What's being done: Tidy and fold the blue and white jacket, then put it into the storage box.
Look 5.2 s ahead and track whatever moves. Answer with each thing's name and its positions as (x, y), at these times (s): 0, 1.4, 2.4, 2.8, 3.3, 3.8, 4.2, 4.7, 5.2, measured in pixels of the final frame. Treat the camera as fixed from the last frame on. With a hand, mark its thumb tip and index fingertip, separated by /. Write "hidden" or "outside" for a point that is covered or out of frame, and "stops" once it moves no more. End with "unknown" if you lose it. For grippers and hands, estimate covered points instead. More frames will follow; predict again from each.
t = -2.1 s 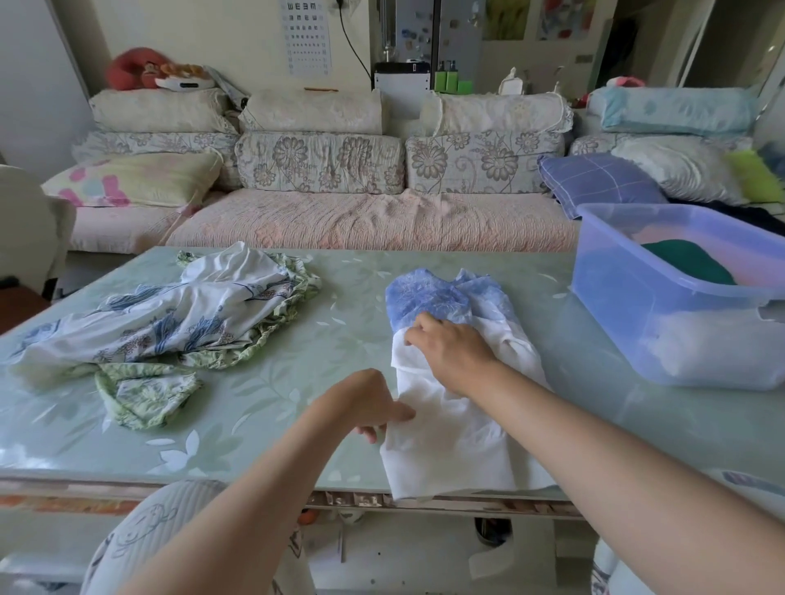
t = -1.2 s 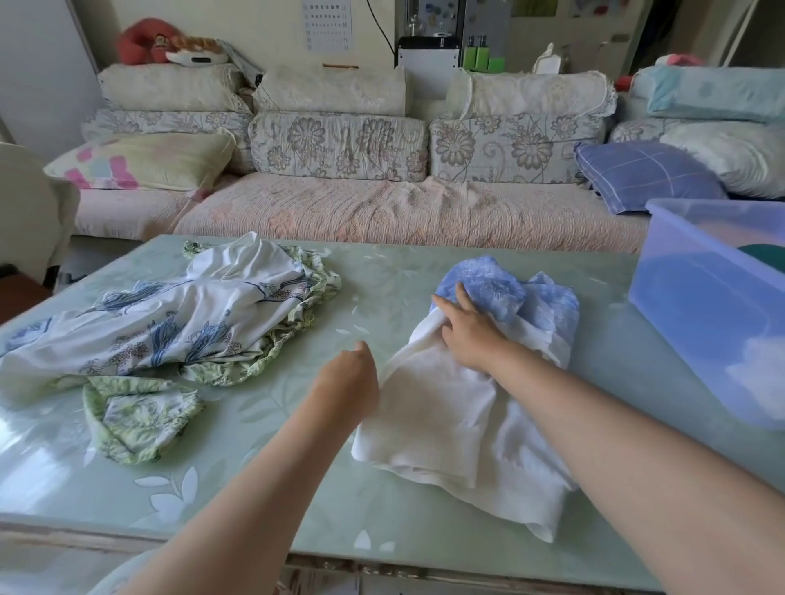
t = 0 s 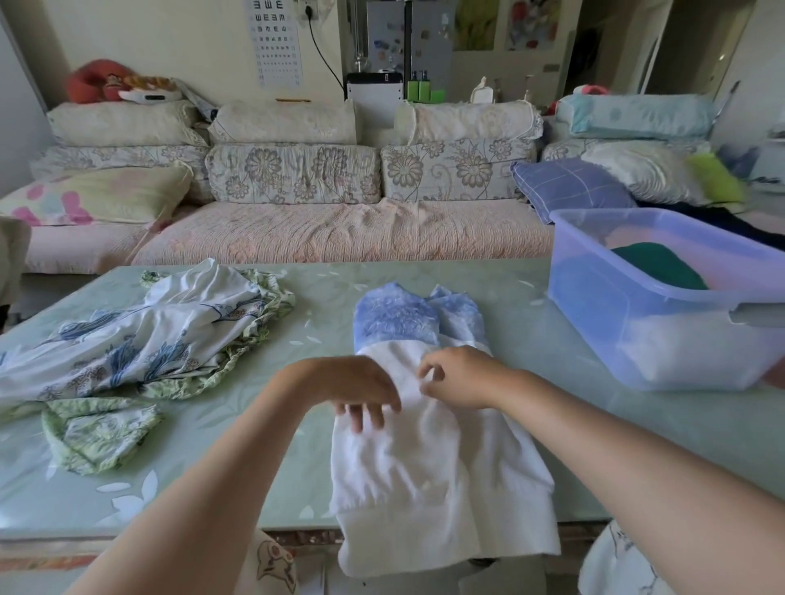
blue and white jacket: (429, 399) (439, 383) (393, 375) (388, 379) (379, 386) (378, 381) (414, 365) (431, 363) (428, 365)
left hand: (391, 398)/(400, 413) (433, 319)/(420, 298) (361, 275)/(375, 283) (349, 309)/(347, 285) (378, 317)/(374, 307) (367, 311)/(366, 295) (402, 330)/(408, 311) (431, 373)/(429, 370) (446, 411)/(446, 415)
right hand: (418, 387)/(415, 369) (464, 330)/(471, 315) (386, 304)/(385, 288) (380, 345)/(382, 308) (357, 357)/(377, 315) (347, 387)/(362, 340) (396, 353)/(409, 309) (454, 395)/(466, 382) (442, 356)/(453, 343)

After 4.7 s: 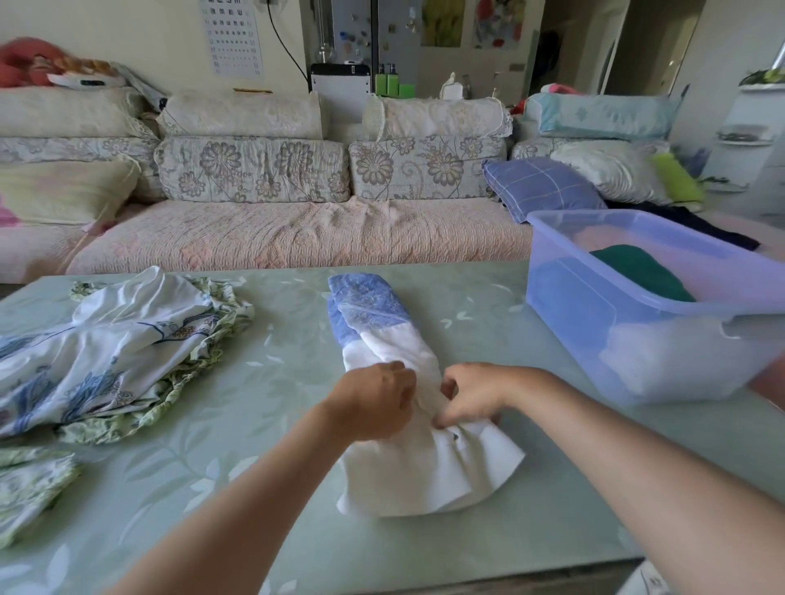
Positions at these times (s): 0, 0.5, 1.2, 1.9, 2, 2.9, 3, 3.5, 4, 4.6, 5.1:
blue and white jacket: (407, 386) (405, 393) (382, 409) (382, 409) (384, 409) (368, 385) (362, 384) (361, 384) (360, 376) (361, 379) (359, 387)
left hand: (408, 399)/(406, 395) (426, 446)/(426, 448) (328, 462)/(327, 484) (347, 354)/(346, 367) (357, 337)/(349, 347) (335, 334)/(335, 339) (323, 335)/(322, 342) (377, 361)/(368, 316) (357, 305)/(358, 296) (348, 308)/(353, 298) (351, 305)/(364, 294)
right hand: (434, 424)/(446, 406) (420, 384)/(432, 366) (412, 475)/(397, 400) (412, 380)/(407, 386) (417, 354)/(407, 357) (384, 307)/(388, 313) (396, 296)/(400, 301) (360, 302)/(366, 279) (365, 303)/(373, 280) (346, 323)/(358, 298) (388, 321)/(394, 313)

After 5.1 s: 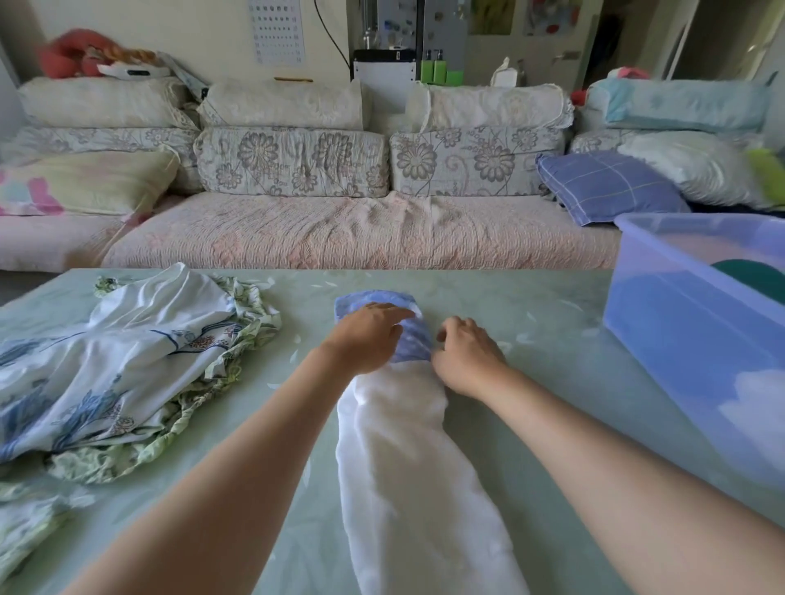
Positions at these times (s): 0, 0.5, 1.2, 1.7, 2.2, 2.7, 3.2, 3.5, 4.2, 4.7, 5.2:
blue and white jacket: (399, 423) (417, 452) (416, 479) (417, 492) (420, 513) (405, 455) (396, 408) (397, 406) (399, 392) (394, 402) (396, 409)
left hand: (394, 321)/(408, 308) (425, 376)/(426, 360) (447, 523)/(418, 411) outside/(400, 465) outside/(452, 591) (372, 459)/(367, 518) (377, 418)/(357, 370) (387, 417)/(380, 396) (402, 439)/(410, 402) (399, 501)/(385, 452) (364, 498)/(344, 506)
right hand: (438, 344)/(444, 332) (439, 434)/(451, 459) (425, 526)/(427, 439) (422, 565)/(419, 465) outside/(458, 585) (456, 560)/(450, 498) (437, 416)/(452, 379) (426, 411)/(424, 396) (435, 384)/(428, 384) (442, 458)/(447, 430) (463, 425)/(478, 435)

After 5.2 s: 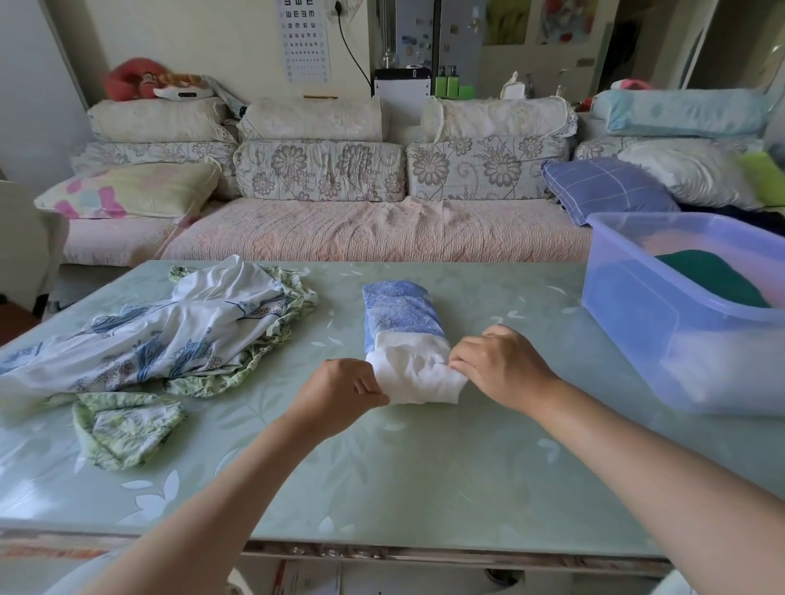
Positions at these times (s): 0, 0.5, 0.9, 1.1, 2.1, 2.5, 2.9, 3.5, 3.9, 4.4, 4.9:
blue and white jacket: (407, 343) (405, 344) (404, 345) (404, 345) (404, 349) (426, 358) (434, 359) (432, 356) (422, 361) (429, 359) (405, 376)
left hand: (386, 402)/(373, 402) (389, 402)/(372, 402) (386, 397)/(370, 396) (383, 399)/(370, 398) (399, 385)/(395, 348) (380, 362)/(399, 354) (403, 307)/(410, 289) (414, 348)/(398, 338) (385, 371)/(377, 384) (418, 369)/(401, 316) (410, 334)/(408, 322)
right hand: (452, 354)/(464, 364) (443, 377)/(455, 379) (439, 372)/(442, 368) (441, 369)/(449, 374) (438, 396)/(417, 360) (459, 337)/(479, 354) (470, 328)/(465, 340) (450, 344)/(443, 334) (440, 352)/(454, 353) (470, 318)/(469, 326) (426, 351)/(409, 348)

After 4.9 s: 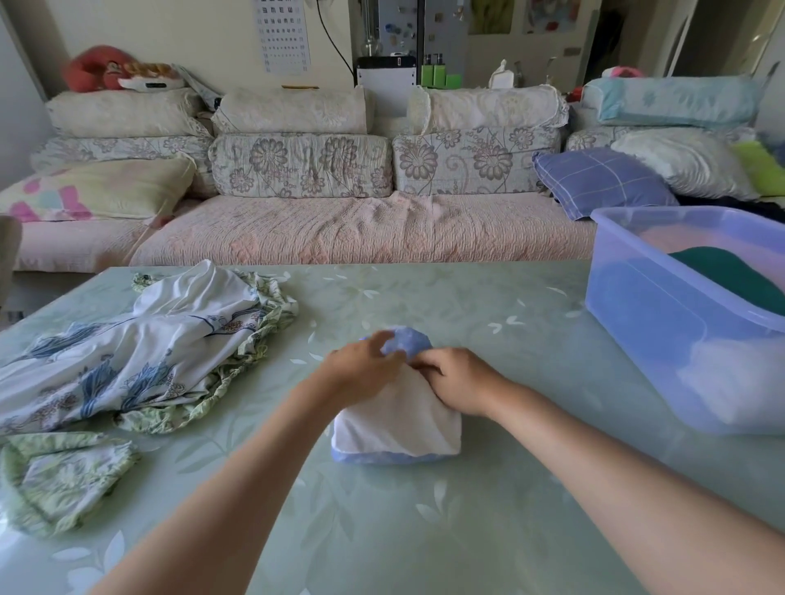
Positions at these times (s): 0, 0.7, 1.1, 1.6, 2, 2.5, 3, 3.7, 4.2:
blue and white jacket: (396, 400) (398, 416) (395, 422) (405, 407) (420, 381) (403, 389) (408, 388) (480, 362) outside
left hand: (400, 353)/(398, 337) (399, 398)/(382, 412) (393, 478)/(398, 419) (382, 376)/(367, 370) (410, 355)/(414, 346) (398, 372)/(384, 347) (409, 422)/(388, 344) (433, 368)/(458, 344) (691, 210)/(715, 186)
right hand: (419, 370)/(400, 366) (426, 381)/(397, 351) (421, 495)/(398, 406) (428, 392)/(430, 357) (440, 347)/(445, 324) (413, 380)/(415, 341) (432, 413)/(416, 342) (519, 363)/(480, 335) outside/(756, 168)

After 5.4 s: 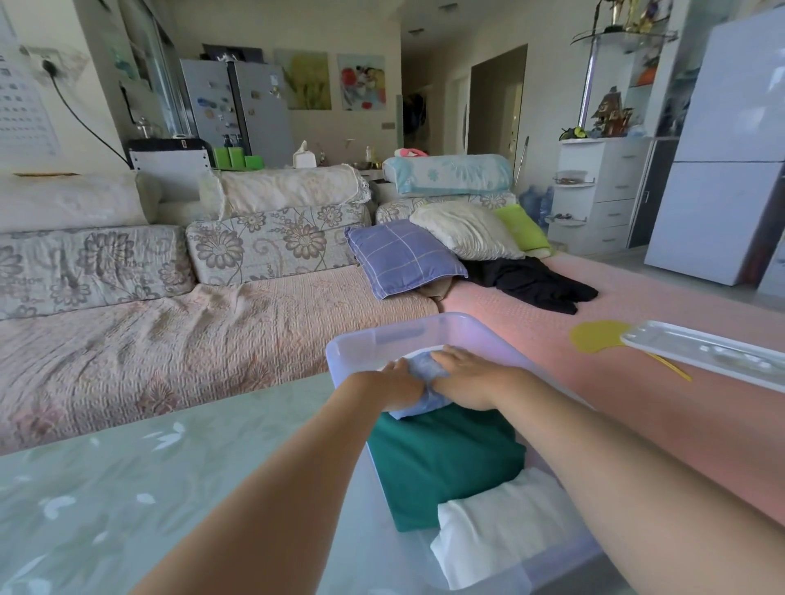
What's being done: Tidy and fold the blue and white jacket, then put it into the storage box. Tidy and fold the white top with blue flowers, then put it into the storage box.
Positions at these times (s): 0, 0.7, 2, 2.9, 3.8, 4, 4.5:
blue and white jacket: (424, 382) (416, 395) hidden hidden hidden hidden hidden
left hand: (423, 380)/(403, 355) (191, 404)/(208, 375) outside outside outside outside outside
right hand: (435, 379)/(434, 347) (218, 402)/(219, 391) outside outside outside outside outside

